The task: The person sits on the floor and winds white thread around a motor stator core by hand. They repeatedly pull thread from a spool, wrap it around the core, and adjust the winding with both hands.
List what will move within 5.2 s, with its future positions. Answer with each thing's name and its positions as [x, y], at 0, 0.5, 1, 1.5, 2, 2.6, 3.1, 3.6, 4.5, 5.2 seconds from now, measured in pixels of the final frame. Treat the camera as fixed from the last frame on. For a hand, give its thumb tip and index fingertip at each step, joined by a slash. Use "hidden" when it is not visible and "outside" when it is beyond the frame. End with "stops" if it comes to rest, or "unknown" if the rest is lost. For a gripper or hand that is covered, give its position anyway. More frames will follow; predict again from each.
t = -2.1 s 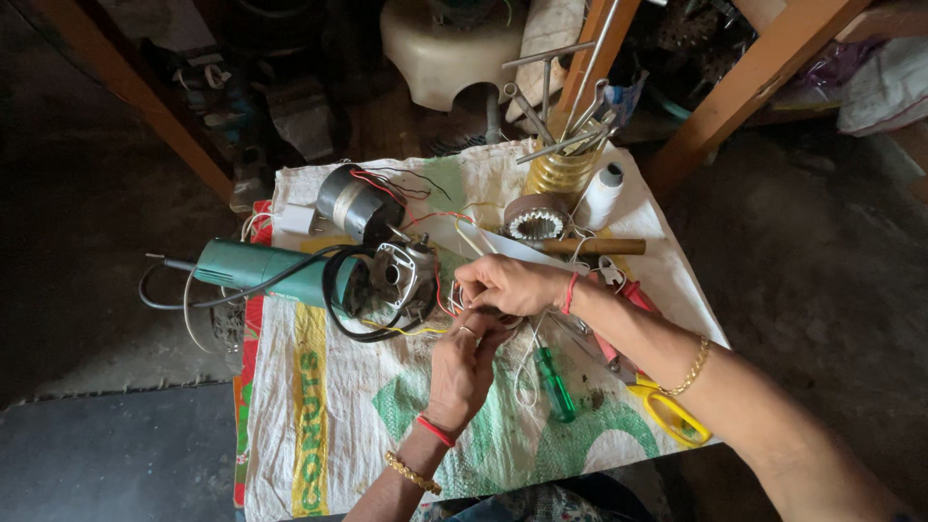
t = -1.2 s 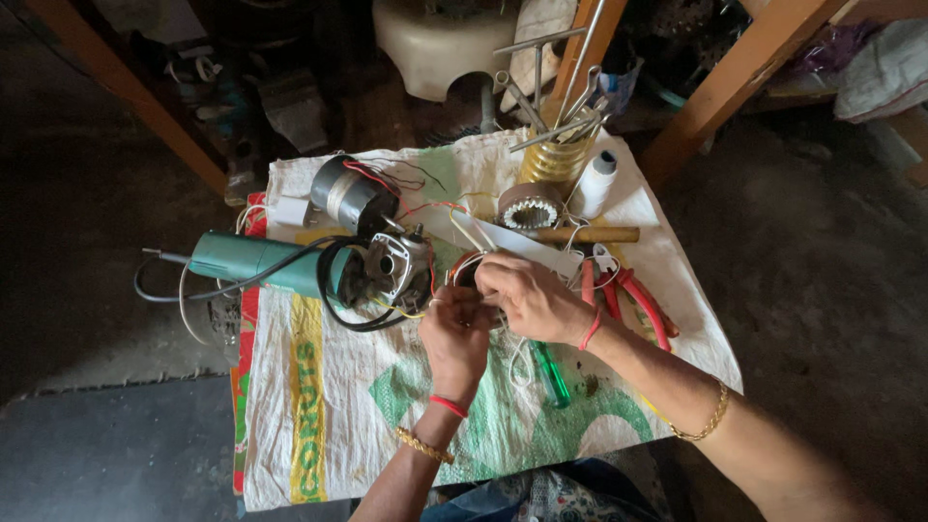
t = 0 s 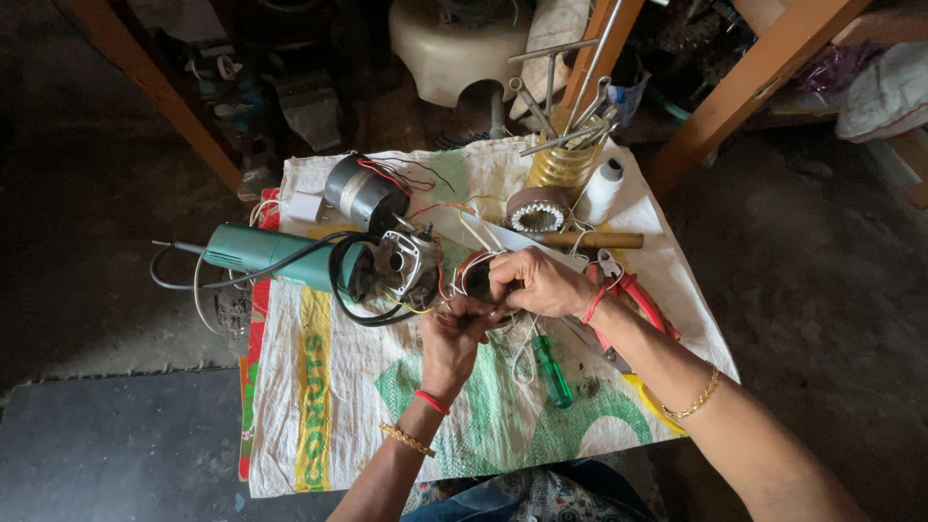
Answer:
white thread: [521, 348] [523, 349] [522, 350] [522, 351] [524, 368] [522, 367] [520, 365] [520, 359] [519, 353] [519, 349]
left hand: [498, 313]/[493, 314] [497, 326]/[496, 318] [496, 323]/[476, 296] [495, 321]/[482, 281] [475, 308]/[470, 282] [482, 310]/[472, 277] [477, 307]/[456, 289] [465, 306]/[452, 280] [480, 310]/[455, 276] [481, 311]/[464, 279]
right hand: [504, 311]/[503, 303] [512, 304]/[503, 302] [504, 318]/[506, 308] [510, 306]/[508, 303] [506, 312]/[500, 304] [507, 312]/[499, 307] [513, 312]/[502, 298] [517, 300]/[506, 295] [497, 300]/[488, 295] [496, 288]/[490, 285]

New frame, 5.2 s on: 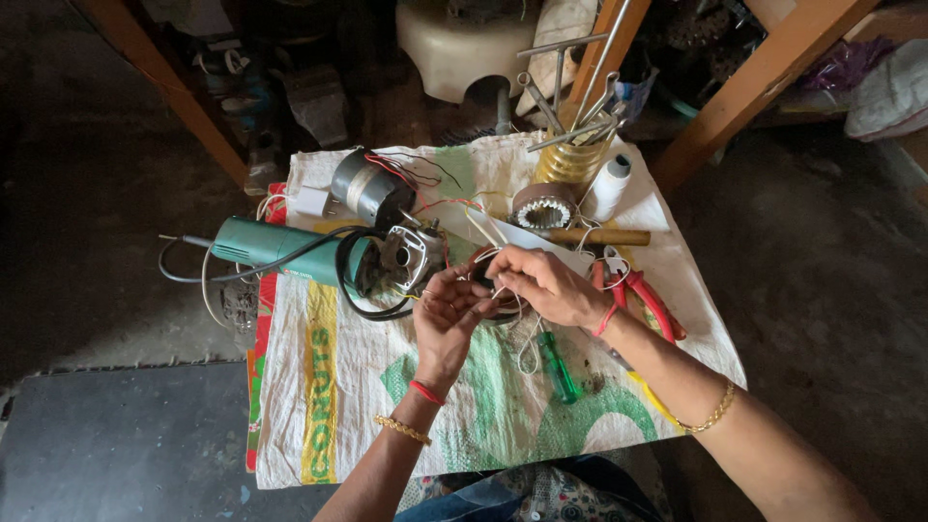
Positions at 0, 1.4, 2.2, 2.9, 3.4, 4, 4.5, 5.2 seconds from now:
left hand: [488, 302]/[470, 270] [492, 304]/[492, 304] [493, 318]/[492, 315] [497, 314]/[493, 310] [490, 306]/[483, 290] [493, 304]/[494, 303] stops
right hand: [503, 279]/[496, 277] [516, 282]/[504, 270] [488, 283]/[493, 281] [492, 281]/[496, 277] [499, 287]/[504, 282] [502, 306]/[497, 285] [498, 306]/[497, 296] [501, 308]/[504, 297]

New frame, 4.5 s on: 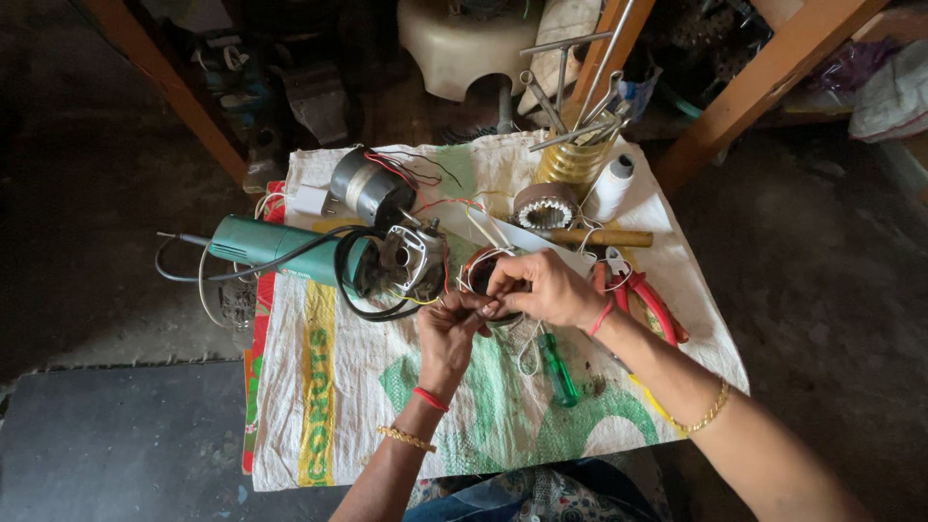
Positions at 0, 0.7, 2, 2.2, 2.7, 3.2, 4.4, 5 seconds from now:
left hand: [491, 304]/[491, 305] [489, 315]/[485, 306] [487, 310]/[475, 278] [485, 311]/[472, 280] [482, 299]/[475, 288] [488, 292]/[489, 300] [471, 297]/[467, 296] [481, 376]/[464, 378]
right hand: [496, 308]/[496, 297] [500, 310]/[503, 298] [505, 300]/[505, 296] [512, 302]/[508, 291] [511, 303]/[513, 299] [507, 306]/[504, 294] [536, 296]/[535, 300] [561, 316]/[562, 329]

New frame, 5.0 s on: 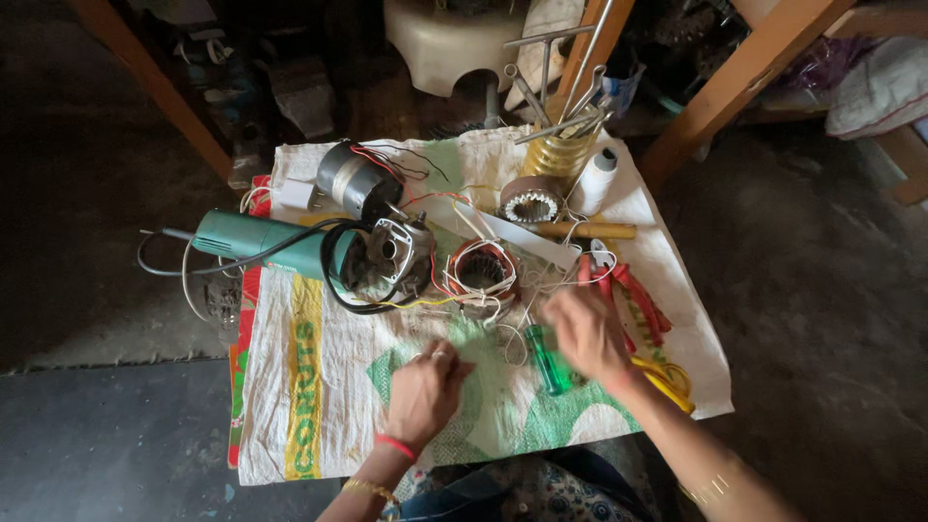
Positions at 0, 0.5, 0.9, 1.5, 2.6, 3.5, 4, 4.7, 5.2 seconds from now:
left hand: [469, 363]/[452, 365] [467, 352]/[447, 335] [466, 347]/[437, 313] [465, 349]/[445, 323] [484, 307]/[499, 270] [481, 299]/[493, 265] [481, 302]/[496, 287] [515, 318]/[518, 282] [479, 297]/[484, 292]
right hand: [549, 302]/[550, 315] [544, 302]/[554, 298] [544, 300]/[554, 296] [540, 298]/[549, 297] [528, 300]/[508, 275] [514, 297]/[508, 282] stops

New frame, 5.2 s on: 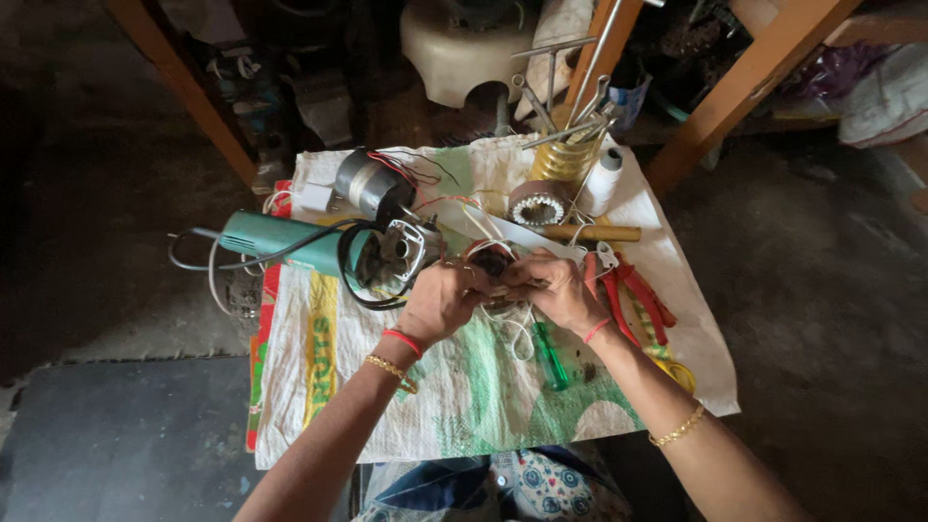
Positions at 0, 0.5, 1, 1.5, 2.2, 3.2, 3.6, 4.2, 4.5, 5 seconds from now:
white thread: [518, 334] [515, 334] [514, 333] [526, 317] [561, 352] [500, 371] [495, 367] [492, 363] [492, 361] [484, 366]
right hand: [511, 295]/[508, 285] [514, 296]/[509, 288] [506, 297]/[504, 286] [582, 294]/[580, 280] [502, 403]/[505, 404] [566, 318]/[567, 325] [479, 490]/[499, 482] [555, 283]/[556, 277] [549, 285]/[547, 286] [600, 375]/[604, 369]

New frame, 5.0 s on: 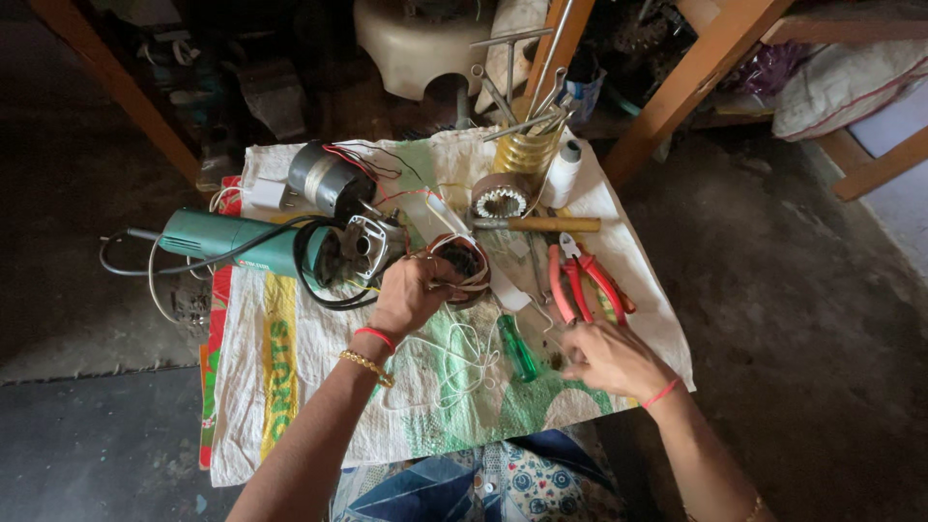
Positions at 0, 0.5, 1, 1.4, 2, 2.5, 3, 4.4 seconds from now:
white thread: [457, 362] [463, 364] [463, 356] [462, 360] [445, 361] [438, 362] [433, 362] [441, 364]
white plastic strip: [500, 283] [500, 273] [502, 253] stops
right hand: [572, 366]/[575, 359] [498, 309]/[512, 312] [551, 249]/[558, 250] [495, 321]/[497, 321] [481, 327]/[486, 334] [470, 341]/[478, 349] [461, 329]/[467, 334] [442, 303]/[443, 259]

